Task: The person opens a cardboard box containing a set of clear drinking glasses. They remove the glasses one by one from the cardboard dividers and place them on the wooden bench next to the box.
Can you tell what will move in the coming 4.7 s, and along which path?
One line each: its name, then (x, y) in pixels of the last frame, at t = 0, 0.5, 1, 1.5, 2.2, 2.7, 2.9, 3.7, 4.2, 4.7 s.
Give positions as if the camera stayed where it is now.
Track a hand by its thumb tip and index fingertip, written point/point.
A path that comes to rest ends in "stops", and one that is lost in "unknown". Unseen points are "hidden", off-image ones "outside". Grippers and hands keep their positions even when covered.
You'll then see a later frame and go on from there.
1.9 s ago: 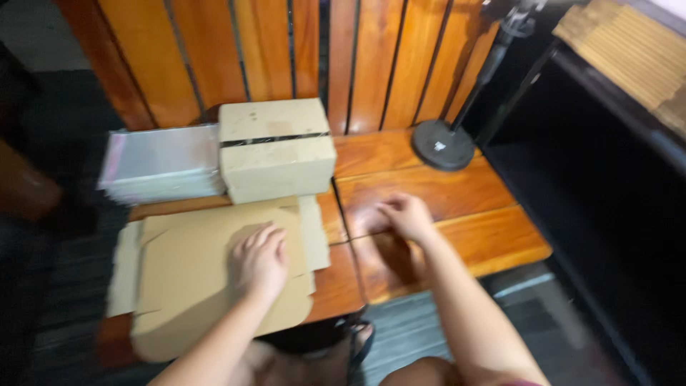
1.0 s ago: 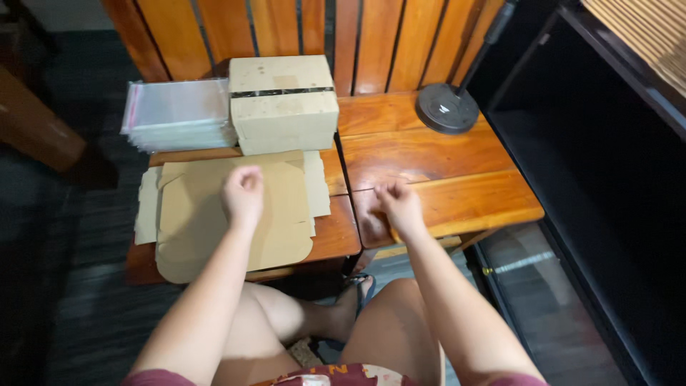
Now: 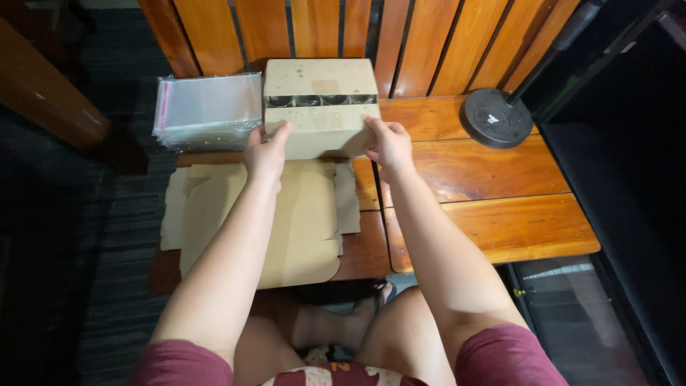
cardboard box with dividers: (320, 107) (333, 135) (383, 204) (402, 226) (396, 229) (396, 227) (398, 229) (393, 224) stops
left hand: (294, 123)/(273, 125) (302, 155)/(275, 151) (356, 245)/(319, 223) (385, 262)/(352, 240) (379, 292)/(342, 252) (358, 274)/(341, 245) (368, 257)/(364, 243) (359, 146)/(360, 138) (344, 154)/(348, 119) (348, 179)/(332, 144)
right hand: (365, 116)/(374, 126) (384, 153)/(388, 143) (443, 236)/(441, 216) (463, 255)/(460, 240) (439, 260)/(452, 238) (436, 265)/(453, 240) (437, 264)/(454, 240) (444, 268)/(452, 242) (443, 269)/(452, 242) (439, 268)/(459, 247)

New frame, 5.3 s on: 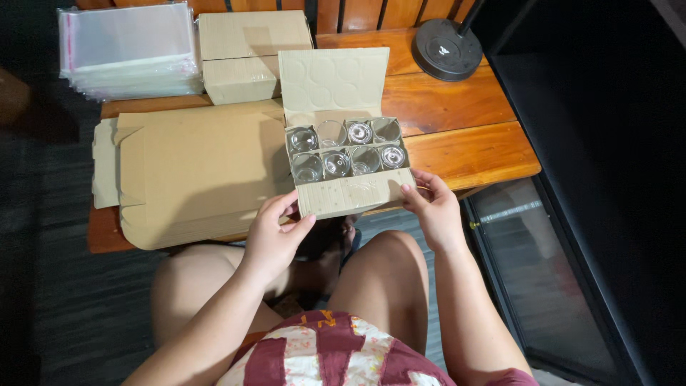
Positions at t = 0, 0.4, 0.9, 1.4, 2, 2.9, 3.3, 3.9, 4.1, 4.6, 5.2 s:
left hand: (315, 219)/(295, 194) (305, 202)/(299, 189) (305, 198)/(303, 184) (303, 213)/(303, 187) (304, 244)/(305, 246) (313, 257)/(318, 241) (317, 257)/(318, 240) (349, 223)/(350, 221) (378, 196)/(380, 186) (391, 196)/(383, 178) (394, 193)/(387, 176)
right hand: (401, 187)/(412, 172) (405, 175)/(408, 171) (411, 171)/(409, 169) (417, 174)/(412, 167) (428, 208)/(431, 203) (396, 231)/(406, 217) (397, 228)/(403, 217) (419, 200)/(426, 185) (407, 202)/(418, 172) (408, 202)/(411, 169) (406, 201)/(409, 171)

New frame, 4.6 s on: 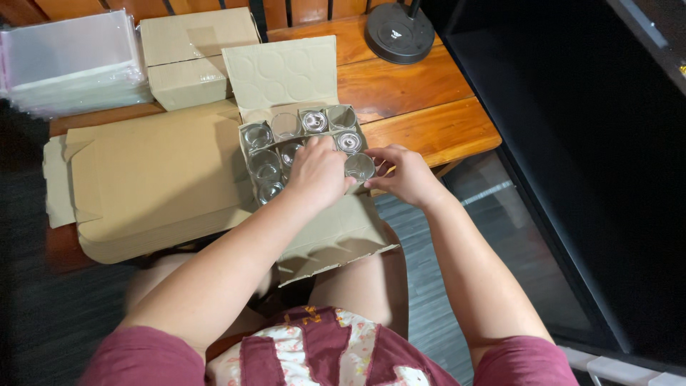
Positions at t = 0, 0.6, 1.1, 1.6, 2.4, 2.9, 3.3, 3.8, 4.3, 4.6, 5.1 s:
clear drinking glass: (359, 168) (360, 167) (381, 140) (432, 112) (453, 61) (447, 51) stops
left hand: (351, 181)/(342, 165) (353, 178)/(345, 162) (381, 155)/(373, 125) (432, 122)/(427, 98) (440, 87)/(440, 59) (445, 78)/(441, 52) (439, 76)/(424, 55) (377, 101)/(381, 83) (328, 178)/(326, 163) (327, 184)/(321, 165) (329, 185)/(318, 163)
right hand: (368, 186)/(367, 153) (365, 185)/(367, 155) (385, 158)/(395, 126) (418, 135)/(447, 97) (441, 70)/(465, 54) (437, 61)/(458, 46) (437, 73)/(465, 53) (451, 115)/(460, 102) (366, 170)/(368, 151) (338, 191)/(340, 159) (333, 189)/(337, 158)

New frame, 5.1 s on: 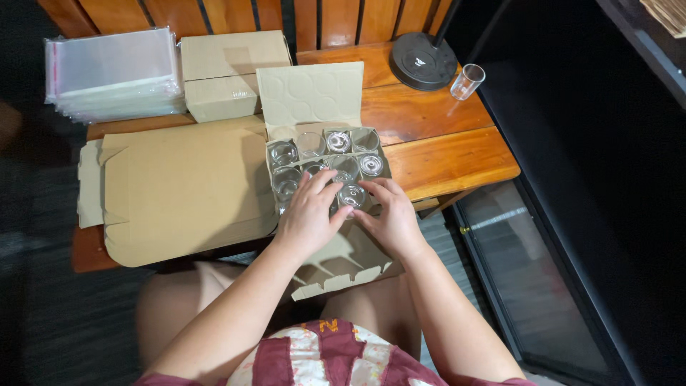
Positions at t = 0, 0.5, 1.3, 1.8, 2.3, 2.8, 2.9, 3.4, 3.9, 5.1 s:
clear drinking glass: (352, 196) (353, 197) (351, 196) (352, 196) (353, 196) (353, 197) (354, 197) (353, 196) (369, 190) (428, 150)
left hand: (350, 208)/(341, 185) (351, 208)/(342, 185) (351, 209)/(342, 186) (352, 208)/(342, 185) (352, 209)/(343, 186) (352, 209)/(343, 185) (353, 208)/(343, 185) (353, 207)/(343, 186) (352, 188)/(359, 171) (432, 155)/(403, 139)
right hand: (354, 212)/(359, 182) (352, 213)/(360, 182) (353, 212)/(360, 182) (352, 212)/(360, 183) (352, 213)/(360, 183) (352, 213)/(360, 183) (352, 214)/(360, 183) (352, 211)/(361, 184) (362, 205)/(381, 172) (419, 171)/(449, 147)

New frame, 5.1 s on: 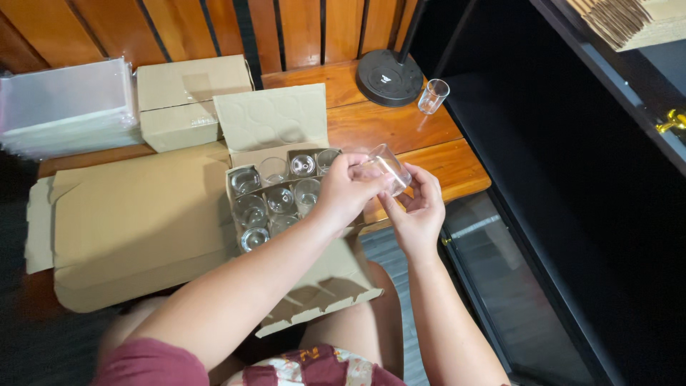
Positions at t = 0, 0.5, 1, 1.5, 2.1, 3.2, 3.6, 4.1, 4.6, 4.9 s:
clear drinking glass: (388, 170) (413, 127) (416, 108) (417, 100) (416, 100) (409, 103) stops
left hand: (390, 175)/(364, 159) (417, 143)/(404, 118) (421, 119)/(412, 99) (421, 114)/(408, 99) (414, 112)/(396, 99) (272, 243)/(271, 218) (273, 249)/(267, 219) (277, 247)/(271, 217) stops
right hand: (379, 193)/(407, 166) (405, 144)/(427, 122) (409, 120)/(422, 107) (412, 112)/(426, 102) (405, 120)/(428, 109) (297, 237)/(294, 212) (292, 249)/(289, 218) (291, 249)/(293, 214) stops

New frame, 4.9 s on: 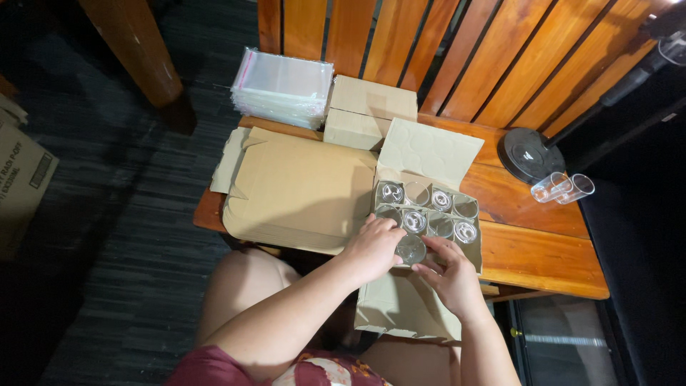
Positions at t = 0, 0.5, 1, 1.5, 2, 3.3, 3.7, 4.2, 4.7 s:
clear drinking glass: (409, 250) (410, 250) (410, 250) (411, 249) (412, 250) (439, 238) (486, 226) (527, 209) (531, 193)
left hand: (400, 262)/(403, 234) (399, 261)/(403, 234) (399, 262)/(402, 234) (400, 262)/(402, 234) (401, 262)/(404, 233) (434, 252)/(437, 214) (480, 237)/(487, 202) (523, 221)/(532, 191) (527, 204)/(526, 183)
right hand: (416, 270)/(426, 240) (415, 269)/(425, 240) (413, 271)/(424, 241) (415, 270)/(424, 240) (415, 269)/(426, 240) (442, 254)/(455, 225) (482, 237)/(503, 209) (506, 223)/(547, 203) (513, 202)/(544, 192)

